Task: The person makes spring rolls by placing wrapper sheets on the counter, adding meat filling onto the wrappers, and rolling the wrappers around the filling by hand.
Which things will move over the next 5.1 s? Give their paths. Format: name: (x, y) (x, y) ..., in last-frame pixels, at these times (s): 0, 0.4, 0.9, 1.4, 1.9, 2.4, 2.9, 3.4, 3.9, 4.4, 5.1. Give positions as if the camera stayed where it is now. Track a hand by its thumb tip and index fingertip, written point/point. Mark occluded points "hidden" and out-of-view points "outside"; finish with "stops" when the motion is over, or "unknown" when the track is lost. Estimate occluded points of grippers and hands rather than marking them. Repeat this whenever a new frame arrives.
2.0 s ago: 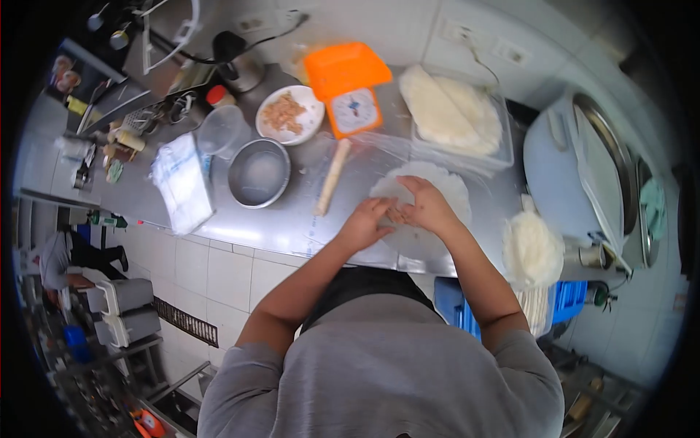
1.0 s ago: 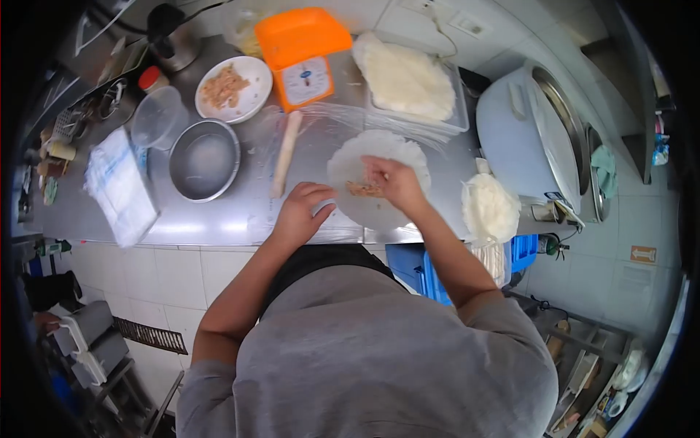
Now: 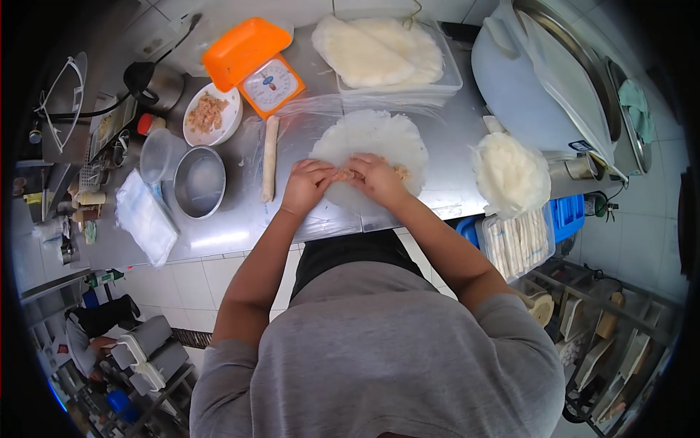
portion of meat filling: (350, 174) (362, 175) (385, 177) (380, 176) (390, 179) (364, 175) (357, 177) hidden hidden hidden hidden
left hand: (336, 183)/(335, 169) (352, 184)/(351, 172) (381, 182)/(381, 172) (408, 186)/(408, 176) (348, 184)/(347, 170) (350, 185)/(351, 177) (323, 195)/(322, 178) (330, 169)/(329, 166) (359, 181)/(352, 168) (356, 140)/(371, 133) (351, 137)/(370, 131)
right hand: (351, 178)/(345, 162) (371, 183)/(364, 155) (395, 186)/(393, 155) (422, 187)/(426, 151) (429, 185)/(423, 156) (356, 185)/(353, 177) (390, 210)/(387, 187) (408, 171)/(409, 164) (387, 180)/(392, 166) (343, 196)/(345, 180) (367, 199)/(368, 185)

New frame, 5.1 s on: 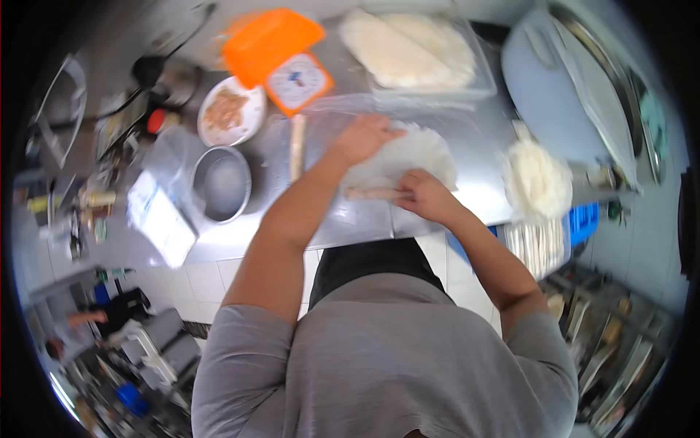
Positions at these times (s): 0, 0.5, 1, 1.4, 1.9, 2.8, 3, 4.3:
thin white spring roll wrapper: (398, 166) (380, 173) (384, 170) (389, 164) (393, 164) (401, 174) (398, 171) (403, 159)
left hand: (383, 140)/(402, 134) (298, 224)/(299, 209) (350, 211)/(347, 190) (359, 203)/(350, 182) (358, 203)/(351, 181) (366, 210)/(361, 200) (356, 195)/(354, 190) (379, 174)/(380, 168)
right hand: (400, 205)/(401, 191) (219, 220)/(210, 192) (375, 140)/(387, 145) (407, 165)/(421, 125) (418, 159)/(430, 120) (440, 205)/(439, 196) (440, 189)/(439, 184) (430, 167)/(429, 158)

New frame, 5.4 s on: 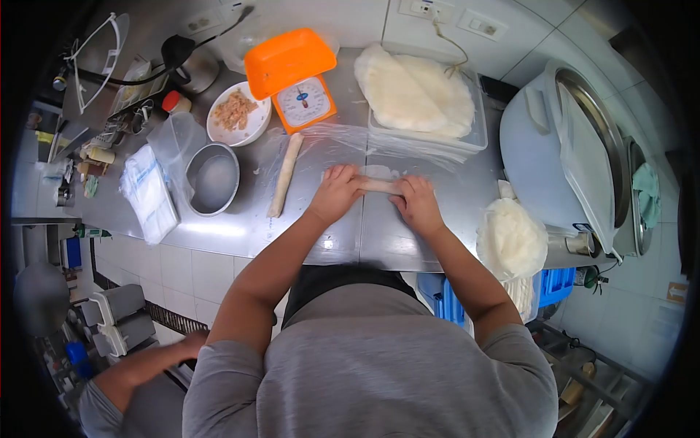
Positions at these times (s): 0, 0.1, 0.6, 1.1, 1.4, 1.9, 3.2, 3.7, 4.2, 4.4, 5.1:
thin white spring roll wrapper: (378, 183) (378, 182) (382, 170) (360, 170) (361, 161) (369, 198) (356, 219) (368, 204) (379, 191) (378, 206) (371, 193)
left hand: (361, 188)/(364, 182) (358, 185)/(362, 176) (373, 187)/(379, 162) (348, 127)/(342, 131) (389, 156)/(369, 169) (395, 205)/(382, 204) (391, 237)/(366, 236) (402, 243)/(388, 247) (426, 265)/(418, 217) (376, 161)/(374, 169) (397, 203)/(388, 204)
right hand: (398, 192)/(397, 186) (399, 192)/(398, 185) (393, 191)/(391, 171) (386, 187)/(381, 179) (362, 224)/(369, 171) (371, 238)/(370, 197) (386, 275)/(369, 221) (364, 287)/(362, 245) (389, 182)/(365, 190) (390, 206)/(375, 197) (367, 245)/(377, 205)

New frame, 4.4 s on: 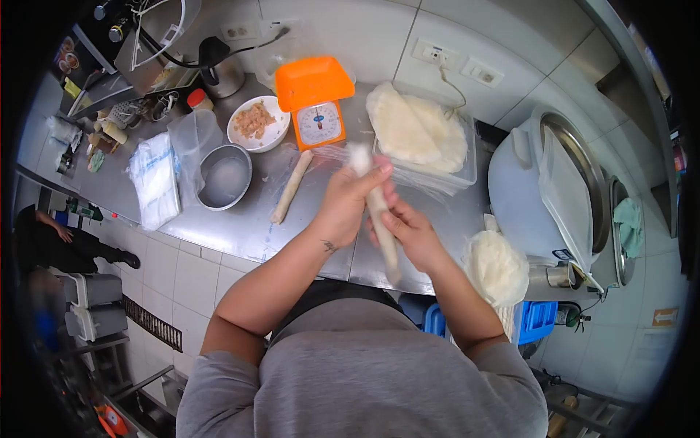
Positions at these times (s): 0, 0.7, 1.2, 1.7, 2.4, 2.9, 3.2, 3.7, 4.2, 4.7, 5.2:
thin white spring roll wrapper: (378, 212) (374, 200) (386, 226) (380, 219) (360, 212) (308, 185) (303, 184) (301, 198) stops
stack of round wrappers: (406, 128) (406, 128) (406, 128) (406, 128) (406, 128) (406, 128) (412, 126) (364, 166) (358, 220) (368, 222) (364, 224)
left hand: (385, 166)/(381, 175) (396, 208)/(389, 208) (406, 239)/(396, 237) (404, 233)/(389, 237) (388, 222)/(387, 219) (295, 203)/(288, 183) (294, 200)/(288, 178) (303, 191)/(339, 201) (313, 222)/(335, 226) (335, 237)/(344, 239) (333, 231)/(343, 233)
right hand: (390, 210)/(377, 204) (370, 235)/(382, 201) (419, 225)/(390, 214) (407, 238)/(396, 216) (364, 255)/(364, 205) (314, 195)/(318, 172) (382, 129)/(387, 127) (366, 216)/(364, 205) (330, 257)/(339, 240) (335, 245)/(346, 243) (346, 249)/(347, 246)

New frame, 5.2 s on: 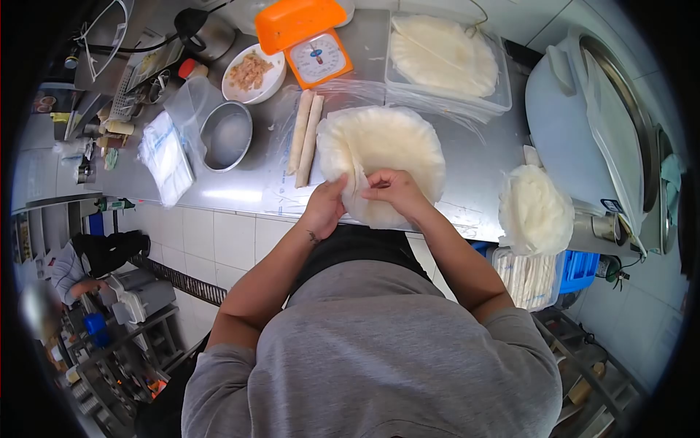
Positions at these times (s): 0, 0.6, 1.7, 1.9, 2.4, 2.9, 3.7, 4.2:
stack of round wrappers: (382, 161) (368, 152) (373, 164) (384, 172) (383, 170) (378, 171) (441, 62) (441, 62)
thin white spring roll wrapper: (378, 171) (398, 187) (386, 173) (385, 164) (400, 158) (547, 151) (491, 199) (405, 168)
left hand: (345, 173)/(359, 174) (344, 185)/(345, 170) (348, 176)/(344, 170) (347, 160)/(338, 144) (378, 185)/(377, 154) (374, 161)/(368, 130) (403, 18)/outside (369, 193)/(373, 167)
right hand: (362, 193)/(365, 188) (452, 146)/(447, 143) (392, 154)/(386, 140) (390, 156)/(389, 149) (408, 125)/(413, 119) (563, 157)/(559, 153) (510, 195)/(505, 184) (439, 155)/(438, 142)

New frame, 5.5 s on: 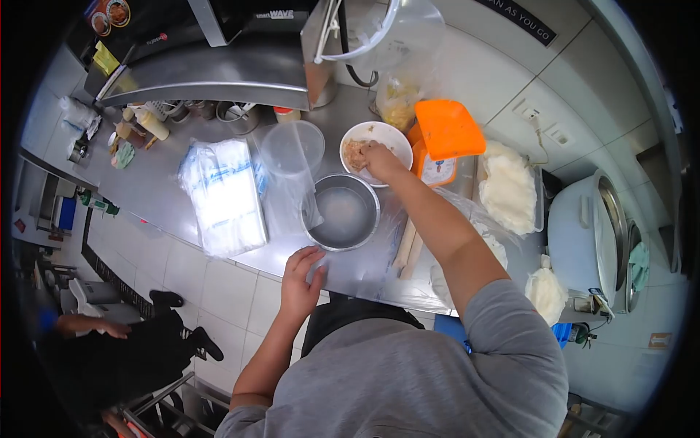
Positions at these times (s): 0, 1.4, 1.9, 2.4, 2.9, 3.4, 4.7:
portion of meat filling: (363, 157) (461, 275) (461, 275) (461, 275) (471, 276) (468, 281) (477, 289)
left hand: (321, 269)/(322, 254) (439, 284)/(447, 271) (394, 286)/(400, 275) (395, 289)/(399, 278) (463, 280)/(470, 266) (461, 286)/(469, 276) (464, 293)/(472, 281)
right hand: (363, 163)/(362, 153) (408, 193)/(397, 171) (386, 173)/(372, 165) (397, 185)/(395, 174) (474, 282)/(477, 270) (472, 290)/(475, 280) (487, 298)/(491, 286)

